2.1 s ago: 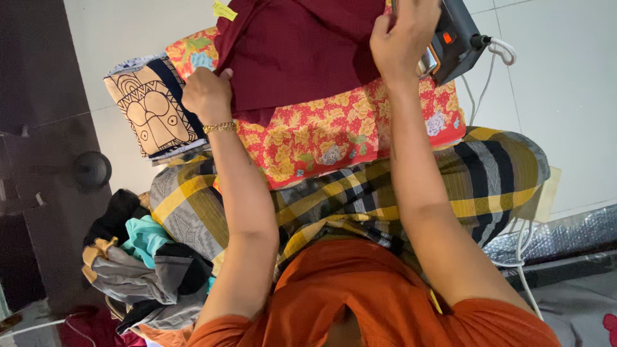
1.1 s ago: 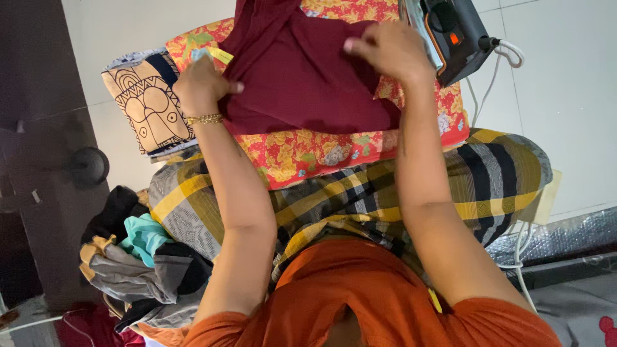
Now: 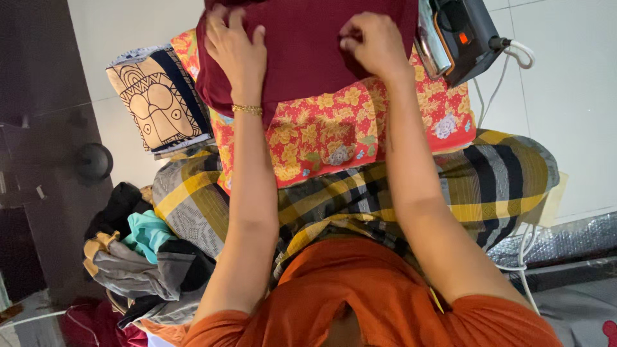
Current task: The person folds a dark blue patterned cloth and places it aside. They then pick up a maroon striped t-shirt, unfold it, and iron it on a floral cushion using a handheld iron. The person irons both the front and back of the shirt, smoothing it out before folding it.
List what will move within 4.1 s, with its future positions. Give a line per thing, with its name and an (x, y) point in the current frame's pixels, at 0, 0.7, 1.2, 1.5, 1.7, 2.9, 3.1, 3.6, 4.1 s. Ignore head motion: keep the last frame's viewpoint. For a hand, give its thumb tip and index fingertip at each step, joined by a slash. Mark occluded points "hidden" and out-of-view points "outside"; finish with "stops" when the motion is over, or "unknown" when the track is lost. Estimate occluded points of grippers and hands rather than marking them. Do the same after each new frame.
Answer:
left hand: (260, 29)/(239, 11) (293, 64)/(293, 61) (273, 61)/(277, 44) (256, 101)/(255, 74) (268, 100)/(247, 75) (213, 83)/(207, 76) (212, 83)/(205, 70) (294, 59)/(267, 29) (303, 65)/(265, 30)
right hand: (340, 46)/(346, 34) (370, 56)/(368, 47) (383, 39)/(374, 33) (384, 44)/(375, 41) (382, 47)/(372, 44) (386, 71)/(381, 66) (383, 70)/(382, 69) (339, 36)/(348, 6) outside

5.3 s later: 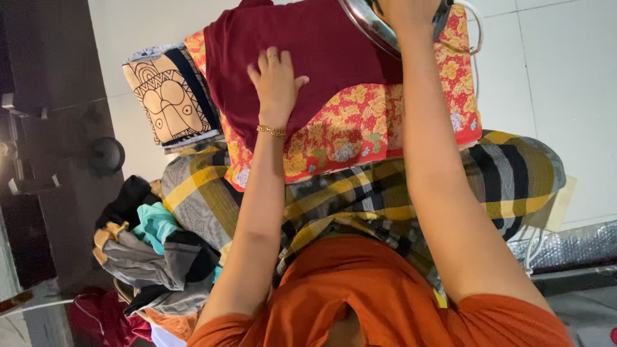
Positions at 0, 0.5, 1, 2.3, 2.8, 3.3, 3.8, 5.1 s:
maroon t-shirt: (310, 53) (310, 53) (310, 53) (308, 86) (302, 86) (309, 90) (345, 67) (320, 61)
dark grey clothes iron: hidden hidden hidden hidden hidden (282, 59) (278, 86) (414, 33)
left hand: (310, 81)/(287, 58) (307, 114)/(306, 106) (305, 130)/(308, 120) (218, 57)/(215, 68) (214, 58)/(215, 70) (216, 59)/(215, 70) (217, 57)/(216, 66) (305, 52)/(283, 25)

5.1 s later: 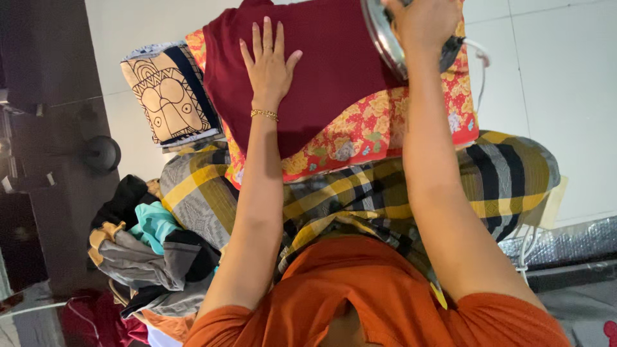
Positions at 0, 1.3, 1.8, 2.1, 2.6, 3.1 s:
maroon t-shirt: (316, 60) (316, 61) (299, 50) (296, 50) (296, 50) (306, 39)
dark grey clothes iron: (410, 34) (474, 51) stops
left hand: (301, 51)/(279, 23) (284, 83)/(288, 78) (264, 118)/(270, 85) (261, 103)/(262, 86) (258, 85)/(254, 81) (226, 45)/(230, 47)
right hand: (385, 2)/(416, 3) (388, 67)/(388, 63) unknown

